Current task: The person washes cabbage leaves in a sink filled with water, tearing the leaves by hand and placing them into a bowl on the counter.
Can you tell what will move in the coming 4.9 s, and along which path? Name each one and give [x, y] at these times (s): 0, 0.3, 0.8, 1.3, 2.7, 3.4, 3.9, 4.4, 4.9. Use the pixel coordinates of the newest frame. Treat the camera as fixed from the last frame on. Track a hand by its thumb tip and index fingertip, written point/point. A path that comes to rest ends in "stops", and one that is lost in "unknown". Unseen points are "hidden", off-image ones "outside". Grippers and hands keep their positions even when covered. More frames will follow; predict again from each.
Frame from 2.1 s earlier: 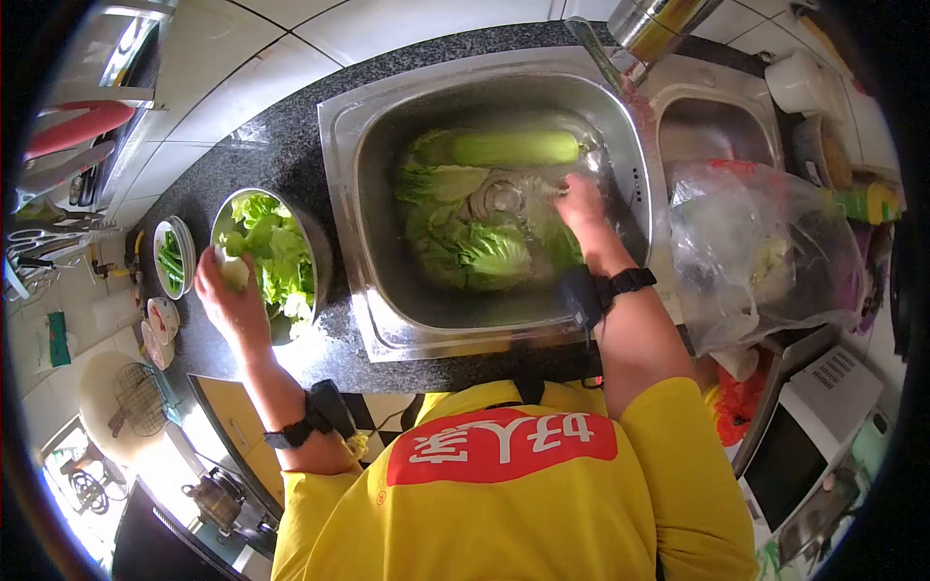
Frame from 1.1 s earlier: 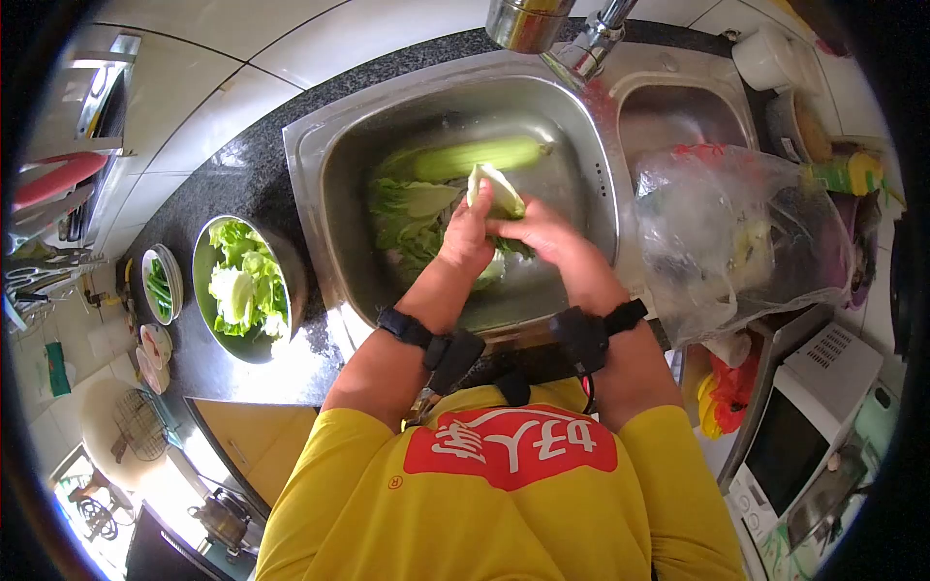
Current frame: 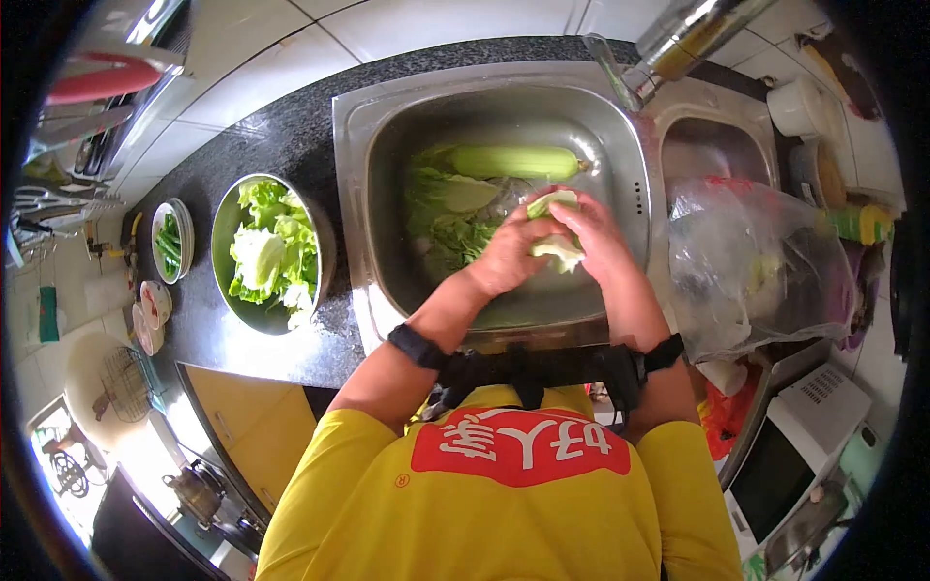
green cabbage leaf: [554, 229] [460, 200] [248, 258] [255, 266] [255, 266] [255, 266] hidden hidden hidden
green cabbage leaf: [456, 193] [462, 194] [472, 197] [545, 208] [511, 206] [475, 206] [256, 254] hidden hidden
green cabbage leaf: hidden hidden hidden hidden hidden hidden [454, 211] [526, 209] [548, 194]
left hand: [549, 257]/[568, 234] [471, 237]/[475, 192] [260, 271]/[225, 236] [305, 274]/[242, 212] [515, 187]/[516, 184] [495, 230]/[479, 192] [291, 261]/[250, 232] [259, 261]/[240, 223] [550, 212]/[557, 166]
right hand: [555, 205]/[548, 195] [562, 175]/[544, 181] [511, 195]/[508, 194] [562, 197]/[578, 187] [502, 234]/[508, 202] [543, 174]/[504, 192] [476, 219]/[483, 205] [564, 207]/[569, 192] [565, 188]/[571, 177]

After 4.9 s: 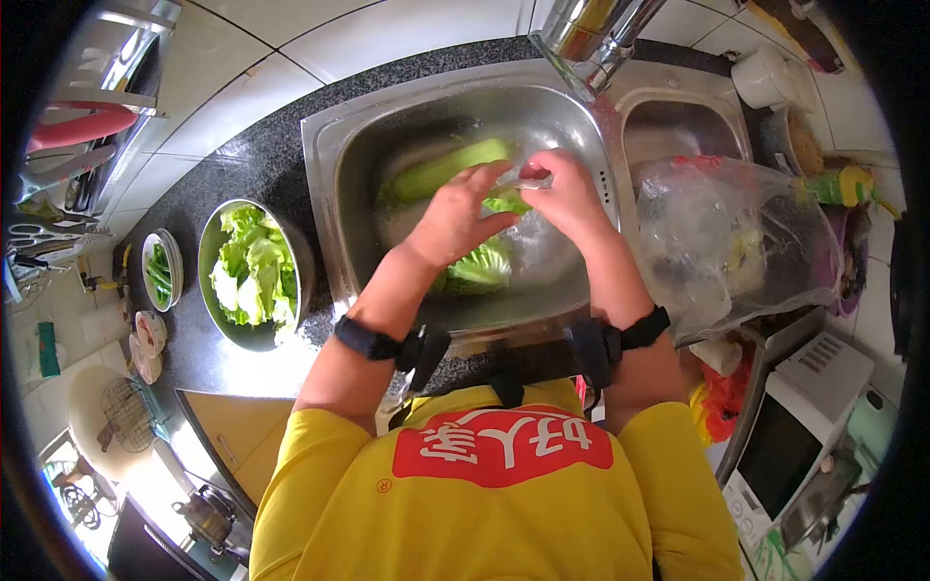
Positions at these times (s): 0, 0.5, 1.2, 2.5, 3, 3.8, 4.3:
green cabbage leaf: [509, 192] [487, 191] [446, 206] [472, 203] [241, 265] stops
green cabbage leaf: hidden hidden hidden hidden [442, 249] [485, 201] [502, 181]
left hand: [510, 209]/[511, 164] [496, 180]/[496, 175] [430, 183]/[444, 181] [490, 214]/[479, 182] [246, 270]/[217, 251] [468, 243]/[469, 212] [481, 202]/[465, 207]
right hand: [525, 185]/[531, 173] [484, 206]/[483, 185] [501, 198]/[504, 206] [504, 174]/[458, 191] [486, 273]/[448, 242] [521, 208]/[520, 190] [527, 186]/[541, 182]

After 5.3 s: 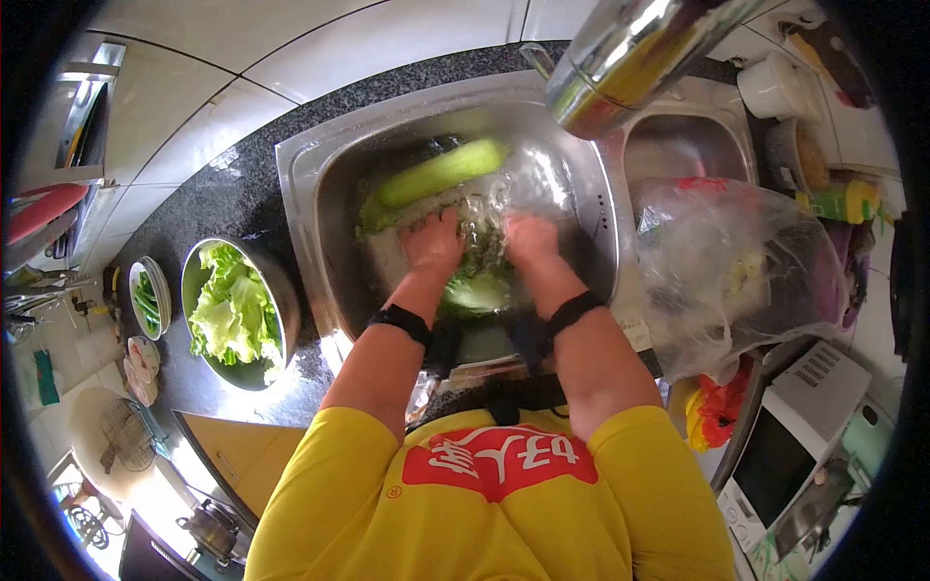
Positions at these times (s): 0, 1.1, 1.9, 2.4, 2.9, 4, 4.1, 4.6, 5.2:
green cabbage leaf: [481, 232] [476, 231] [484, 245] [207, 334] [227, 308] stops
green cabbage leaf: hidden hidden [414, 246] [435, 229] [505, 216] [484, 215] [481, 215] [452, 232] [460, 245]
left hand: [458, 231]/[439, 215] [475, 221]/[471, 210] [495, 256]/[467, 219] [222, 334]/[188, 315] [212, 354]/[184, 313] [475, 207]/[483, 201] [478, 211]/[479, 207] [440, 216]/[447, 223] [480, 257]/[455, 212]
right hand: [511, 228]/[514, 225] [458, 269]/[458, 225] [525, 207]/[468, 228] [466, 213]/[481, 201] [515, 199]/[541, 186] [475, 251]/[492, 189] [467, 250]/[477, 205] [467, 271]/[473, 259] [527, 208]/[459, 223]

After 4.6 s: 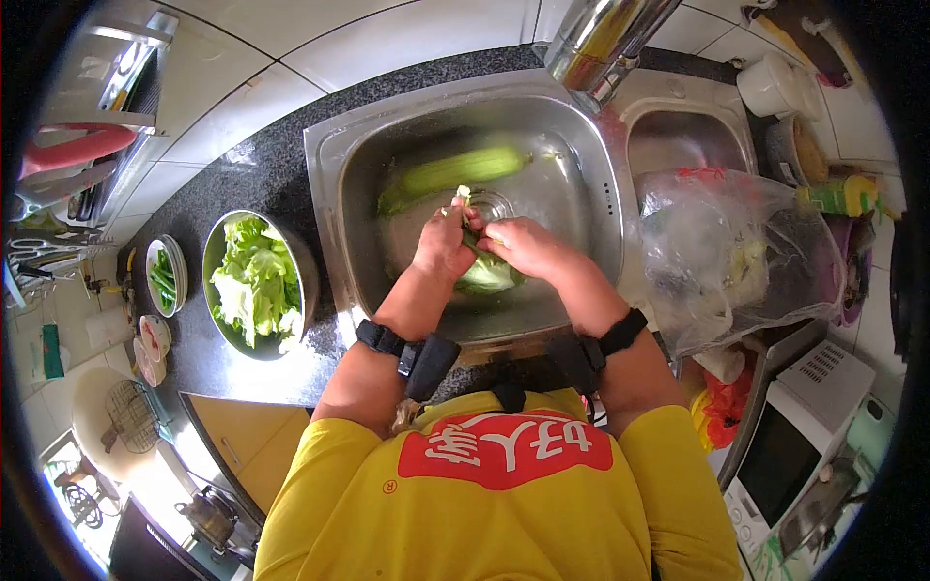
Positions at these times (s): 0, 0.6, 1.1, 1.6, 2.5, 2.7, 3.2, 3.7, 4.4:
green cabbage leaf: [468, 215] [476, 225] [247, 285] [255, 281] stops
green cabbage leaf: hidden hidden [445, 268] [481, 214] [508, 211] [503, 208] [461, 209] [452, 210] [483, 230]
left hand: [457, 199]/[464, 205] [494, 236]/[471, 194] [259, 289]/[231, 264] [283, 304]/[247, 266] [486, 235]/[480, 206] [489, 232]/[485, 187] [471, 198]/[476, 191] [453, 194]/[462, 202] [500, 240]/[481, 198]
right hand: [481, 249]/[487, 240] [537, 189]/[475, 203] [493, 266]/[470, 249] [514, 219]/[524, 211] [527, 207]/[539, 196] [520, 200]/[527, 188] [465, 239]/[486, 173] [465, 248]/[465, 232] [526, 190]/[479, 200]

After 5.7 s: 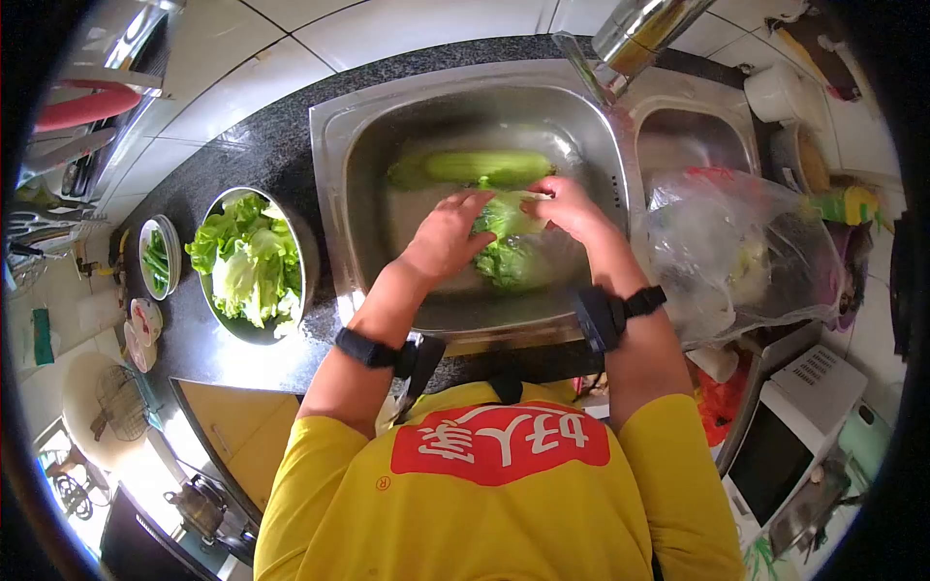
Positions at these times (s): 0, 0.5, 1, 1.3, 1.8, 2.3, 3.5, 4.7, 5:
green cabbage leaf: [509, 214] [507, 214] [481, 197] [439, 205] [459, 202] [501, 215] [249, 260] [248, 246] [248, 246]
small green cabbage leaf: [511, 266] [511, 266] [511, 266] [511, 266] [511, 266] [511, 266] [501, 227] [484, 217] [489, 222]
left hand: [492, 233]/[491, 198] [502, 203]/[494, 210] [500, 195]/[501, 190] [443, 194]/[446, 192] [448, 214]/[449, 199] [495, 240]/[502, 221] [258, 252]/[234, 227] [490, 197]/[499, 194] [492, 203]/[497, 202]
right hand: [522, 207]/[527, 200] [521, 199]/[512, 182] [475, 234]/[478, 204] [491, 248]/[495, 227] [528, 199]/[531, 190] [526, 192]/[508, 192] [526, 211]/[524, 206] [489, 239]/[497, 195] [473, 247]/[471, 231]

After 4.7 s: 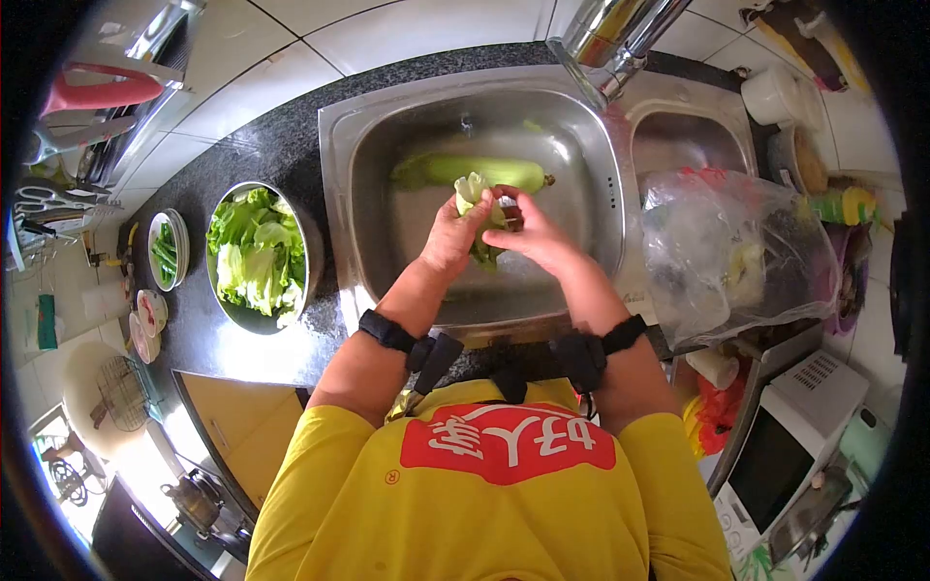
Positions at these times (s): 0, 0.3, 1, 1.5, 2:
small green cabbage leaf: [478, 211] [484, 217] [523, 247] [494, 227] [247, 260]
left hand: [487, 195]/[497, 193] [489, 201]/[495, 201] [460, 233]/[460, 226] [484, 248]/[497, 229] [264, 276]/[245, 230]
right hand: [486, 235]/[495, 194] [471, 244]/[470, 229] [531, 229]/[533, 223] [502, 201]/[500, 207] [511, 188]/[495, 156]

